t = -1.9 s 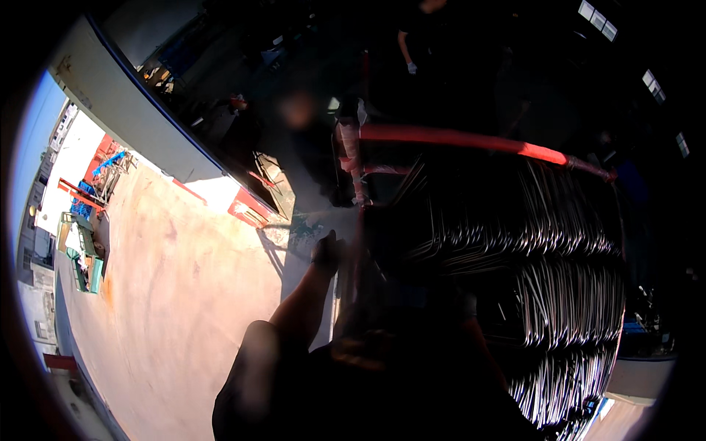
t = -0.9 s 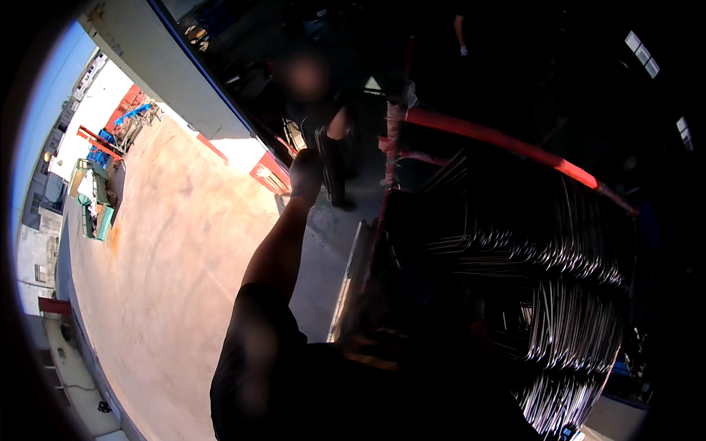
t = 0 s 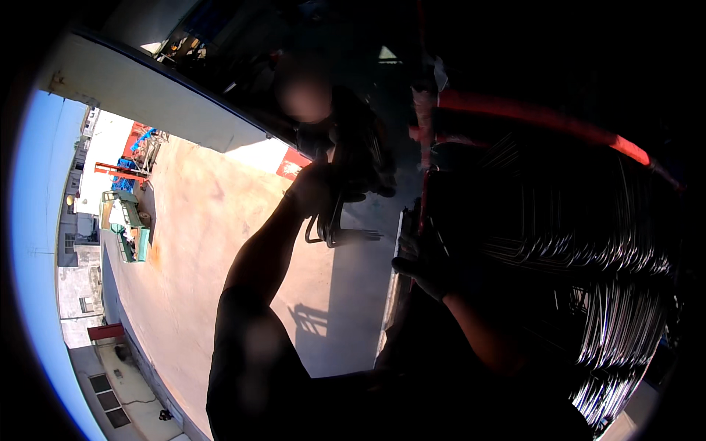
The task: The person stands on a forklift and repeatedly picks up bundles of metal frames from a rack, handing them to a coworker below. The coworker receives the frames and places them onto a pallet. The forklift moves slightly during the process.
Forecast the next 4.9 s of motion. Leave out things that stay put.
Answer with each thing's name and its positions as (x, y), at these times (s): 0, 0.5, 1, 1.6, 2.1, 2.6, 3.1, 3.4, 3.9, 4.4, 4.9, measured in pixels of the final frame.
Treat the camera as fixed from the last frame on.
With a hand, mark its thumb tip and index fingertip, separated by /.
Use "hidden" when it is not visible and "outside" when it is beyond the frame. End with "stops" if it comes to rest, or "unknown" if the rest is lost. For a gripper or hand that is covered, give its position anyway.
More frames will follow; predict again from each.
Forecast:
bundle of black U-shaped metal frames: (331, 187) (373, 233) (425, 331) (462, 367) (530, 320) (563, 312) (559, 308) (554, 312) stops
left hand: (330, 148)/(363, 161) (357, 224)/(392, 213) (415, 340)/(434, 317) (482, 405)/(486, 396) (549, 345)/(555, 340) (575, 327)/(576, 319) (559, 322)/(559, 320) (516, 309)/(515, 307) (445, 303)/(441, 300) (407, 297)/(400, 297) (411, 290)/(406, 290)
right hand: (397, 265)/(408, 232) (357, 312)/(370, 295) (449, 349)/(435, 344) (464, 372)/(456, 374) (523, 347)/(518, 340) (521, 359)/(517, 357) (529, 357)/(530, 351) (528, 372)/(531, 364) (502, 372)/(503, 369) (489, 360)/(491, 351) (484, 364)/(490, 356)

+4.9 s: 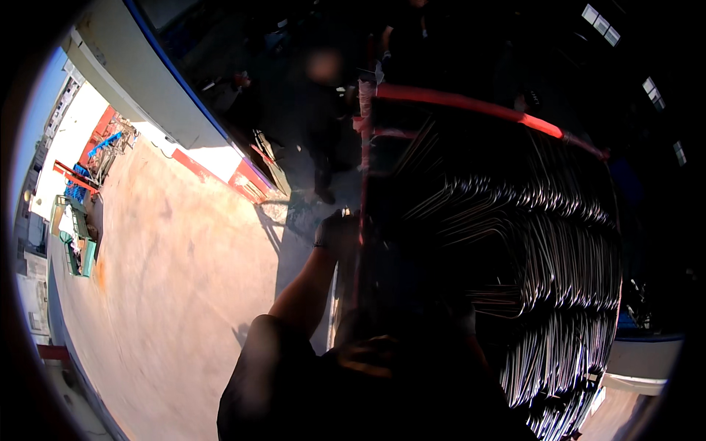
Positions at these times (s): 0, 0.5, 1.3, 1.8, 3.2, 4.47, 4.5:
bundle of black U-shaped metal frames: hidden hidden (302, 167) (282, 183) (365, 293) (480, 260) (483, 257)
left hand: (356, 227)/(352, 229) (323, 198)/(323, 196) (342, 180)/(340, 176) (281, 179)/(282, 165) (401, 299)/(399, 307) (505, 260)/(509, 260) (505, 260)/(508, 260)
right hand: (438, 304)/(442, 296) (439, 303)/(441, 296) (434, 323)/(434, 323) (439, 338)/(438, 337) (424, 327)/(404, 331) (484, 306)/(479, 299) (484, 309)/(479, 301)

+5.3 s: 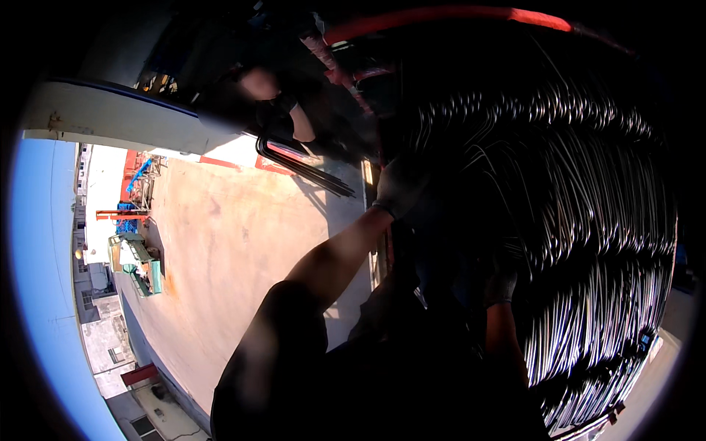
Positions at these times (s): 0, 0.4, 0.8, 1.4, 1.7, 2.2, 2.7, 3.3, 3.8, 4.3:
bundle of black U-shaped metal frames: (292, 154) (265, 140) (273, 162) (285, 191) (321, 212) (380, 216) (488, 216) (484, 215) (484, 208) (483, 199)
left hand: (428, 176)/(423, 165) (260, 117)/(252, 116) (269, 153)/(279, 152) (270, 187)/(296, 184) (309, 234)/(318, 219) (381, 237)/(385, 230) (486, 203)/(495, 200) (486, 229)/(493, 221) (483, 211)/(488, 204) (484, 201)/(490, 196)
right hand: (493, 254)/(496, 244) (394, 229)/(402, 217) (259, 176)/(264, 170) (263, 233)/(296, 198) (307, 269)/(330, 214) (377, 277)/(380, 235) (497, 242)/(498, 221) (490, 250)/(517, 221) (500, 261)/(513, 237) (503, 254)/(514, 232)

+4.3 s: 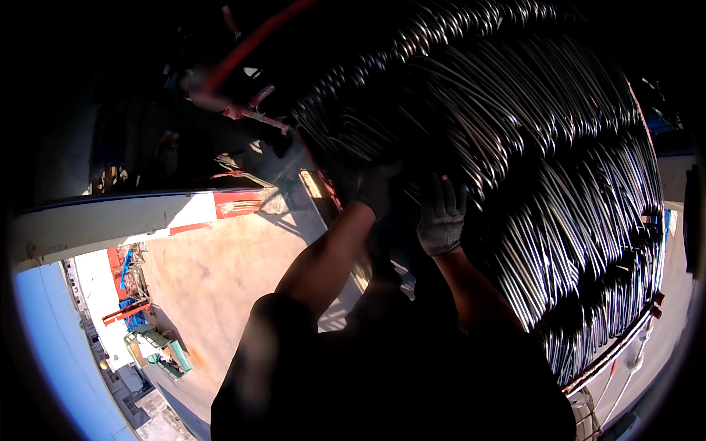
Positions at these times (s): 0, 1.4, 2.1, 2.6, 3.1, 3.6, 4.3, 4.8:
bundle of black U-shaped metal frames: hidden (210, 203) (196, 205) (193, 231) (233, 283) (334, 221) (380, 202) (367, 200)
left hand: (396, 161)/(403, 155) (206, 204)/(206, 210) (177, 188)/(204, 183) (181, 230)/(202, 211) (209, 272)/(202, 235) (329, 211)/(347, 196) (371, 187)/(378, 173) (363, 252)/(355, 243)
right hand: (431, 204)/(428, 178) (311, 238)/(303, 208) (202, 213)/(201, 220) (207, 286)/(210, 279) (291, 315)/(291, 269) (366, 256)/(369, 230) (416, 262)/(437, 240) (432, 278)/(445, 256)

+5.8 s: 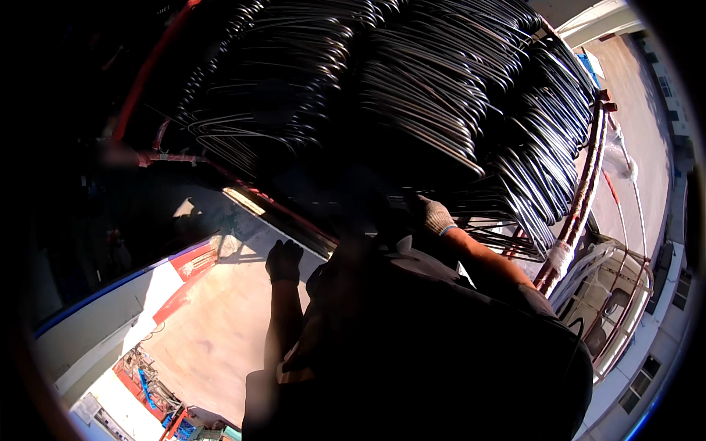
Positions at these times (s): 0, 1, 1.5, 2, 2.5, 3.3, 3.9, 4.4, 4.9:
bundle of black U-shaped metal frames: hidden hidden hidden (157, 323) (157, 323) (164, 330) (196, 379) (336, 437) (440, 340)
left hand: (295, 247)/(293, 247) (300, 263)/(299, 261) (274, 278)/(273, 274) (220, 297)/(221, 298) (162, 318)/(163, 319) (168, 342)/(177, 322) (206, 367)/(186, 338) (280, 385)/(253, 357) (321, 317)/(317, 284)
right hand: (406, 220)/(410, 213) (440, 225)/(442, 221) (424, 207)/(421, 206) (361, 238)/(357, 221) (235, 280)/(229, 260) (178, 313)/(176, 314) (270, 381)/(270, 377) (359, 395)/(345, 376) (423, 334)/(400, 294)

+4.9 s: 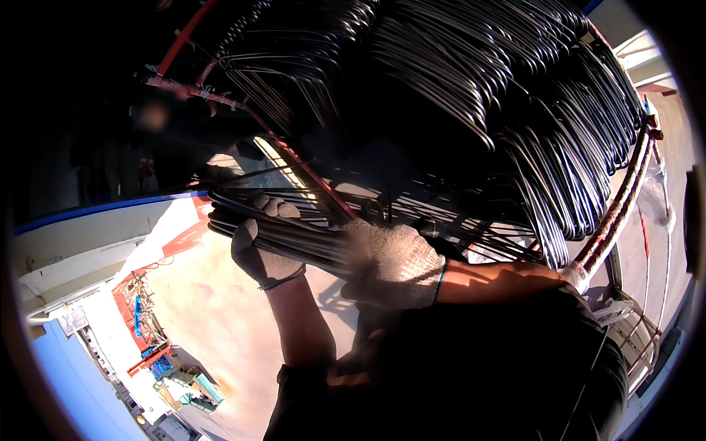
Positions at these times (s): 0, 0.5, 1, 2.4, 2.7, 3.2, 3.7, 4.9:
bundle of black U-shaped metal frames: (298, 237) (417, 116) (437, 111) (409, 78) (412, 63) (419, 79) (434, 102) (389, 125)
left hand: (250, 226)/(259, 192) (358, 95)/(369, 86) (396, 90)/(405, 86) (391, 77)/(389, 71) (403, 64)/(396, 64) (408, 67)/(400, 62) (402, 69)/(402, 70) (246, 159)/(245, 160)
right hand: (354, 288)/(344, 234) (432, 166)/(430, 119) (445, 149)/(447, 109) (427, 128)/(430, 93) (434, 101)/(437, 67) (439, 125)/(447, 86) (543, 211)/(559, 192) (433, 176)/(438, 139)

